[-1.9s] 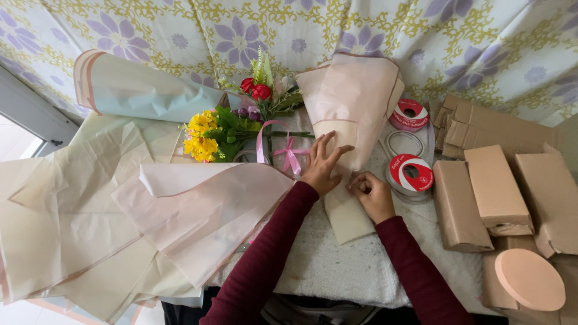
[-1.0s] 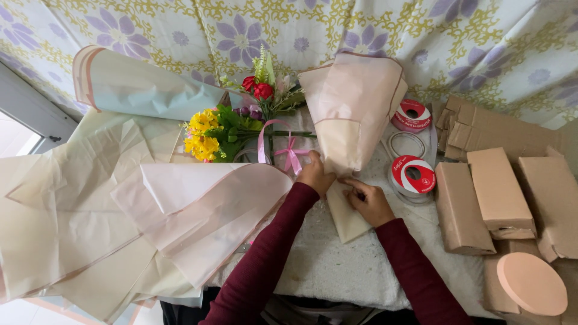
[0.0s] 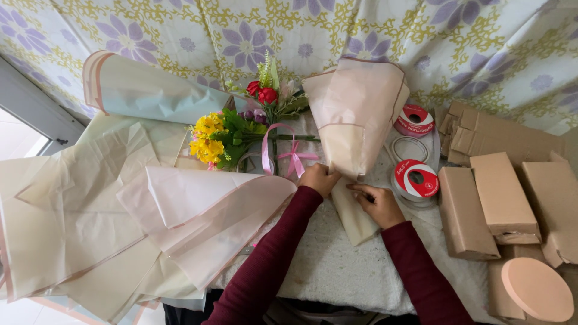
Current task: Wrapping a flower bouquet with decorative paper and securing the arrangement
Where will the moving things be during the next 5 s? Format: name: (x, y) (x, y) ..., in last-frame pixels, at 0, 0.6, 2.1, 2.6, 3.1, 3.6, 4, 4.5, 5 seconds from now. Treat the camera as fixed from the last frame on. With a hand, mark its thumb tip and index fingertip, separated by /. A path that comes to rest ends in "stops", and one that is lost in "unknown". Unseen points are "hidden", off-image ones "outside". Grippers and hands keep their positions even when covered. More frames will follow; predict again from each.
left hand: (338, 176)/(331, 182) (341, 179)/(334, 184) (334, 154)/(323, 161) stops
right hand: (353, 194)/(348, 185) (363, 193)/(360, 187) (368, 191)/(371, 174) (367, 191)/(370, 174) stops

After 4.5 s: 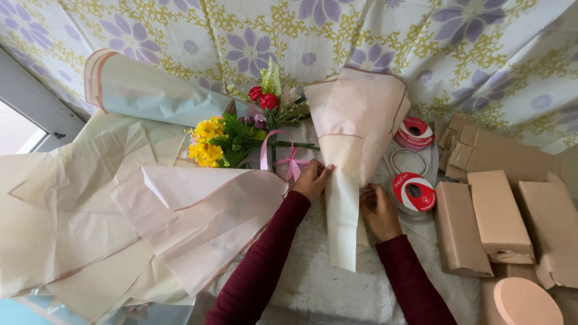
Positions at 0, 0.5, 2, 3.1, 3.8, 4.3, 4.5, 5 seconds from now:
left hand: (334, 166)/(324, 173) (333, 166)/(323, 173) (337, 165)/(324, 161) (343, 167)/(323, 159) (344, 184)/(319, 165) (334, 184)/(318, 164) (331, 186)/(317, 172) (330, 185)/(324, 186)
right hand: (361, 204)/(365, 187) (360, 204)/(364, 187) (363, 205)/(367, 185) (353, 206)/(349, 197) (349, 205)/(358, 182) (342, 207)/(339, 189) (343, 210)/(337, 193) (340, 214)/(337, 198)

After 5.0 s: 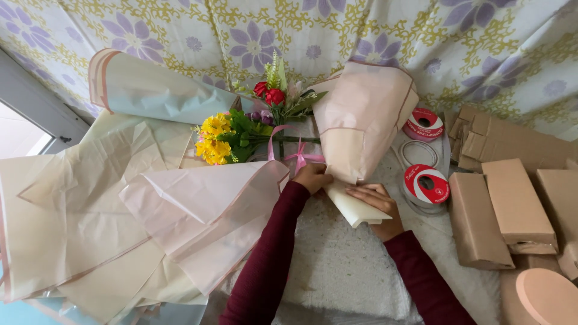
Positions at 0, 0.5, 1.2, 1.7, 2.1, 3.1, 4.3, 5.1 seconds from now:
left hand: (340, 181)/(334, 182) (335, 187)/(322, 181) (339, 160)/(329, 186) (350, 165)/(328, 171) (339, 161)/(330, 168) (340, 161)/(328, 161) (358, 182)/(360, 154) (359, 182)/(360, 155)
right hand: (353, 209)/(348, 192) (363, 236)/(349, 194) (379, 190)/(358, 188) (363, 174)/(334, 174) (350, 194)/(338, 192) (361, 229)/(356, 227) (371, 150)/(381, 147) (368, 140)/(380, 142)

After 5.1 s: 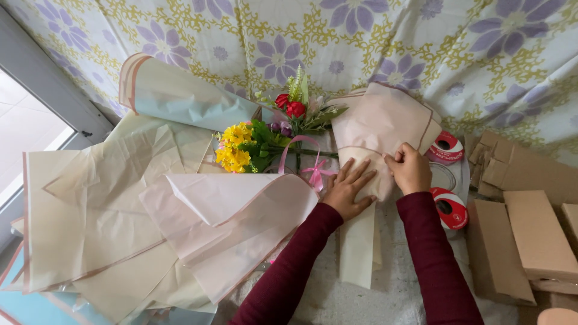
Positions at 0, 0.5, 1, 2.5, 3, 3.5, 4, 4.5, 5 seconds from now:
left hand: (374, 199)/(376, 172) (374, 200)/(377, 172) (375, 202)/(377, 173) (368, 203)/(371, 169) (364, 207)/(344, 162) (356, 199)/(339, 203) (350, 198)/(338, 200) (353, 194)/(358, 173) (348, 188)/(348, 179)
right hand: (385, 157)/(398, 161) (386, 164)/(400, 167) (383, 168)/(394, 172) (380, 186)/(388, 194) (367, 199)/(388, 206) (365, 198)/(385, 206) (366, 198)/(385, 206) (368, 198)/(385, 206) (371, 194)/(384, 206)

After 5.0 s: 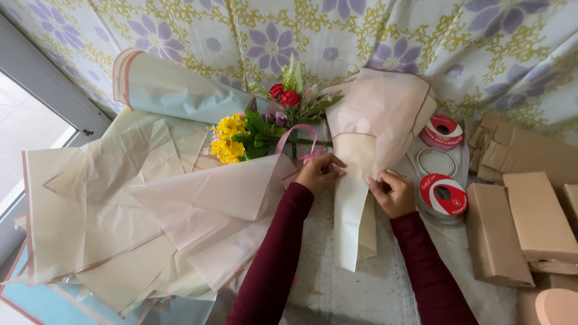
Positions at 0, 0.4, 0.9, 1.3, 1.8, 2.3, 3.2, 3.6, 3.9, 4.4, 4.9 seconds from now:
left hand: (345, 175)/(345, 166) (340, 180)/(340, 167) (344, 168)/(334, 154) (344, 170)/(333, 157) (347, 169)/(333, 163) (357, 194)/(335, 174) (353, 207)/(339, 174) (352, 211)/(338, 174) (343, 171)/(336, 179) (347, 184)/(336, 178) (342, 165)/(335, 174)
right hand: (367, 180)/(380, 191) (370, 176)/(383, 190) (368, 176)/(383, 191) (369, 176)/(383, 191) (381, 172)/(390, 190) (374, 180)/(388, 193) (363, 182)/(370, 182) (356, 194)/(348, 186) (367, 185)/(358, 180) (363, 186)/(370, 160) (364, 192)/(363, 168)

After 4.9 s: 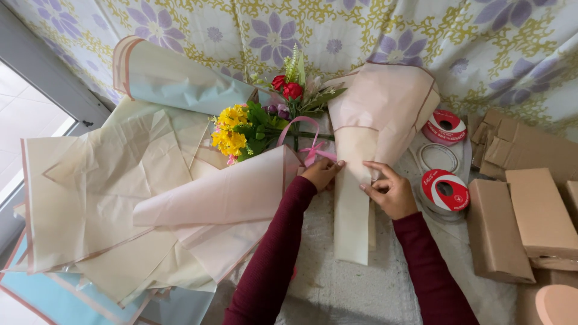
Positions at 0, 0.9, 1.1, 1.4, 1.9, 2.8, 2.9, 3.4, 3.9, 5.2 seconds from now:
bouquet wrapped in pink and cream paper: (369, 140) (370, 140) (370, 140) (370, 140) (372, 132) (376, 130) (376, 129) (378, 126) (380, 135) (418, 80)
left hand: (343, 161)/(336, 170) (348, 164)/(335, 166) (359, 190)/(339, 174) (352, 190)/(338, 168) (344, 170)/(337, 157) (357, 166)/(358, 143) (358, 168)/(361, 150) (368, 168)/(375, 159) (379, 186)/(382, 181) (416, 97)/(392, 26)
right hand: (365, 188)/(364, 164) (347, 206)/(340, 190) (349, 207)/(342, 198) (378, 197)/(378, 201) (373, 193)/(382, 178) (372, 182)/(392, 169) (373, 180)/(393, 173) (386, 176)/(395, 184) (388, 162)/(411, 142) (396, 112)/(456, 68)

